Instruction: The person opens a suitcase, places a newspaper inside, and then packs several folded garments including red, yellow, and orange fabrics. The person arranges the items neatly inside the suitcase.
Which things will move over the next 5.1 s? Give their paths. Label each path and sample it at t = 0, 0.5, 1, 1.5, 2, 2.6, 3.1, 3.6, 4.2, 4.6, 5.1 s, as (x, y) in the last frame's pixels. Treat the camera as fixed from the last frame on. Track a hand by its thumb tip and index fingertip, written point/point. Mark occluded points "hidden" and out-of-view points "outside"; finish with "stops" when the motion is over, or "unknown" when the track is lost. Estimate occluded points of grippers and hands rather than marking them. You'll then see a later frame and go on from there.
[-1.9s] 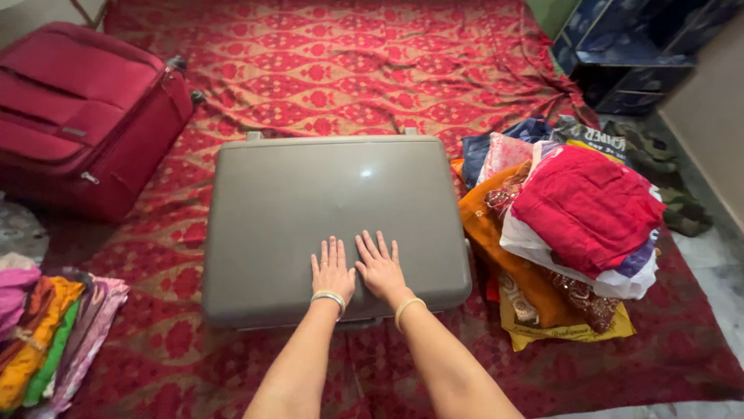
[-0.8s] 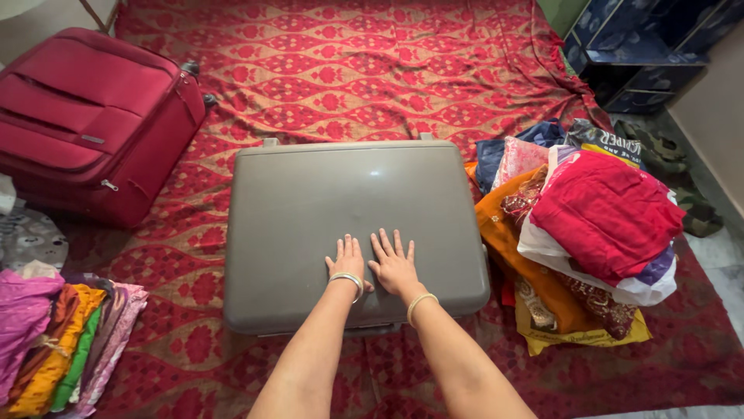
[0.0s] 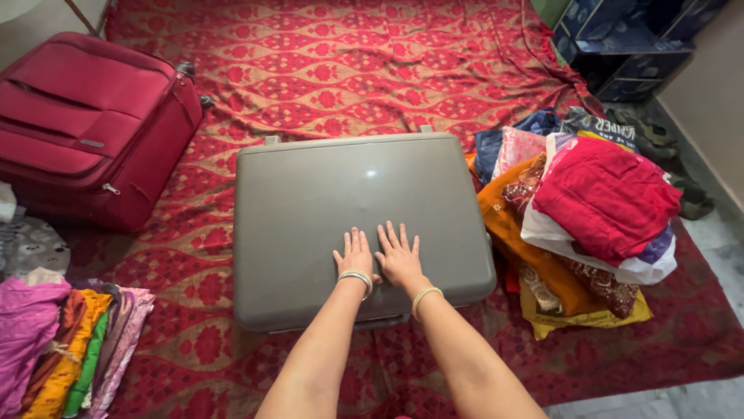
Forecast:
gray hard-shell suitcase: (362, 227) (362, 227) (362, 227) (362, 227) (359, 228) (360, 219) (363, 229) (362, 226) (320, 190) (321, 148) (312, 129)
left hand: (378, 283)/(360, 232) (378, 284)/(360, 235) (331, 287)/(293, 263) (270, 307)/(244, 325) (274, 315)/(251, 335) (276, 320)/(258, 340) (359, 322)/(360, 321) (349, 304)/(345, 313) (273, 169)/(267, 182) (288, 95)/(293, 98) (284, 72)/(283, 78)
right hand: (376, 255)/(380, 227) (378, 264)/(384, 235) (417, 275)/(433, 246) (472, 273)/(504, 273) (477, 278)/(501, 278) (487, 284)/(493, 283) (398, 307)/(411, 268) (411, 309)/(399, 259) (370, 198)/(386, 147) (440, 138)/(453, 120) (460, 123)/(456, 114)

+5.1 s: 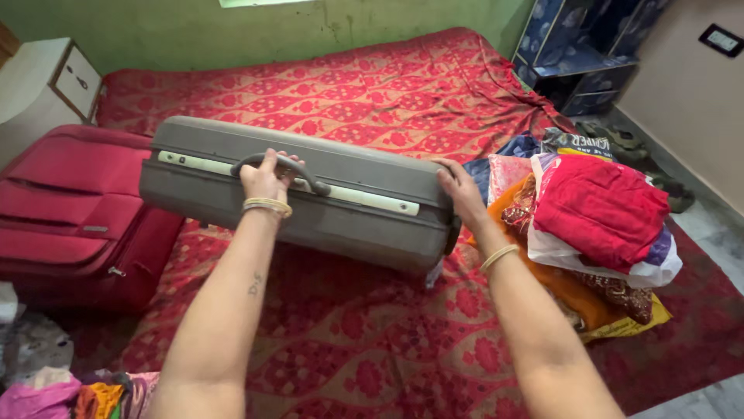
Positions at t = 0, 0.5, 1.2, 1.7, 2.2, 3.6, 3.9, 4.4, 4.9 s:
gray hard-shell suitcase: (302, 196) (305, 220) (386, 280) (414, 329) (397, 333) (350, 269) (351, 267) (343, 270) (343, 270)
left hand: (270, 150)/(270, 156) (285, 134)/(278, 142) (467, 295)/(461, 280) (507, 407)/(508, 381) outside (346, 366)/(316, 347) (362, 370)/(319, 369) (242, 377)/(236, 381) (231, 389)/(224, 398)
right hand: (439, 171)/(434, 162) (399, 273)/(391, 252) (460, 272)/(439, 256) (486, 325)/(465, 312) (578, 290)/(569, 278) (396, 349)/(393, 291) (397, 348)/(393, 292) (459, 300)/(491, 301) (457, 318)/(481, 316)

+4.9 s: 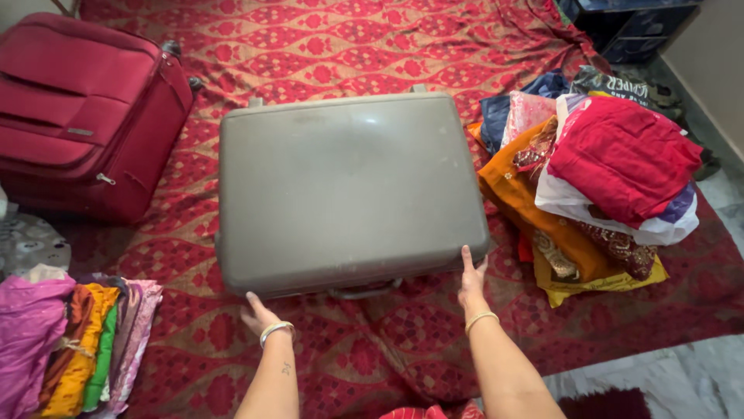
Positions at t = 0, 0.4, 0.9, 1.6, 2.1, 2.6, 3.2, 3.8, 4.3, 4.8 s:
gray hard-shell suitcase: (351, 196) (347, 193) (352, 194) (352, 166) (353, 162) (356, 151) (354, 148) (355, 130) (353, 121) (342, 143)
left hand: (245, 290)/(237, 298) (248, 292)/(237, 299) (208, 286)/(230, 280) (184, 103)/(141, 83) (184, 79)/(141, 59) (274, 84)/(216, 48) (371, 101)/(361, 40) (360, 50)/outside (347, 13)/outside outside
right hand: (464, 248)/(485, 249) (463, 247)/(483, 247) (494, 232)/(486, 228) (502, 84)/(536, 54) (433, 92)/(444, 43) (434, 88)/(453, 28) (437, 86)/(454, 28) (363, 272)/(360, 249) (363, 276)/(370, 263) (381, 286)/(385, 286)

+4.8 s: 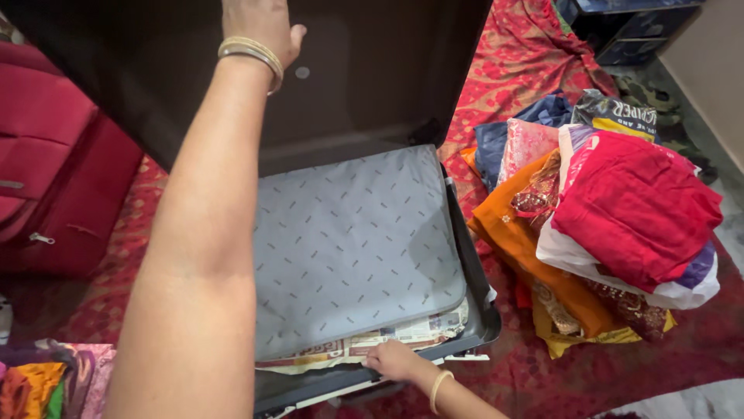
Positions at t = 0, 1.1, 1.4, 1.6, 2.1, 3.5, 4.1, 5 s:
left hand: (305, 28)/outside (318, 334)/(312, 283) (302, 315)/(306, 288) (299, 311)/(299, 292) (277, 296)/(278, 295) (321, 219)/(311, 201) (352, 278)/(349, 263) (389, 247)/(384, 233)
right hand: (365, 361)/(370, 355) (369, 332)/(375, 297) (381, 322)/(372, 288) (391, 293)/(376, 271) (403, 268)/(391, 259) (347, 232)/(344, 222) (355, 282)/(352, 266) (349, 327)/(349, 306)

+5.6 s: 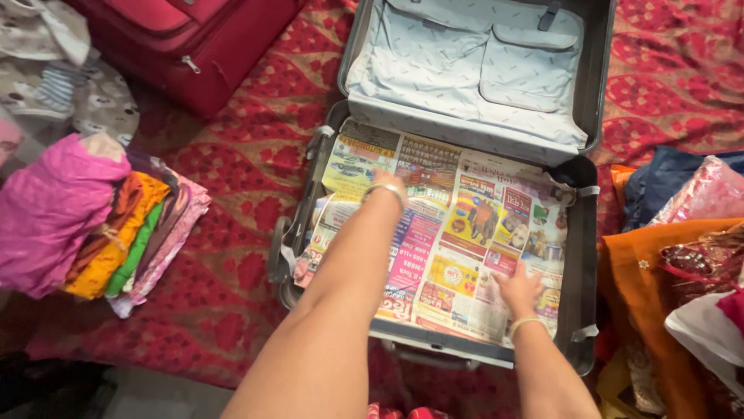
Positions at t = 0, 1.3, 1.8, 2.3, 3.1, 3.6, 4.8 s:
newspaper sheet: (436, 233) (420, 247) (448, 228) (623, 307) outside outside outside
left hand: (401, 196)/(395, 184) (339, 225)/(328, 217) (338, 190)/(339, 187) (469, 244)/(475, 238) outside outside unknown
right hand: (488, 271)/(519, 253) (512, 276)/(532, 268) (571, 280)/(581, 269) outside outside outside outside

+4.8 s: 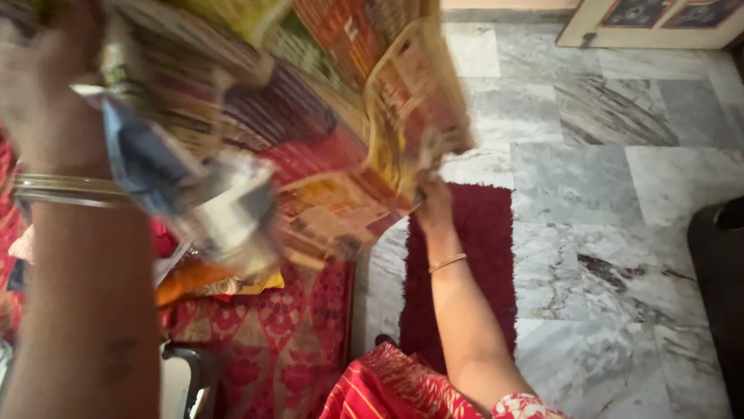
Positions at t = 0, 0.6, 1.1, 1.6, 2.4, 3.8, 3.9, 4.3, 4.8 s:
newspaper sheet: (296, 128) (297, 140) (269, 181) (200, 284) outside outside outside outside outside
left hand: (97, 17)/(109, 10) (93, 173)/(91, 161) (99, 275)/(93, 258) outside outside outside outside outside outside
right hand: (427, 175)/(425, 169) (482, 145)/(479, 136) (444, 111)/(446, 111) (328, 114)/(330, 110) (163, 348)/(132, 351) (28, 314)/(36, 313) (15, 310)/(19, 309) outside (119, 358)/(94, 318)

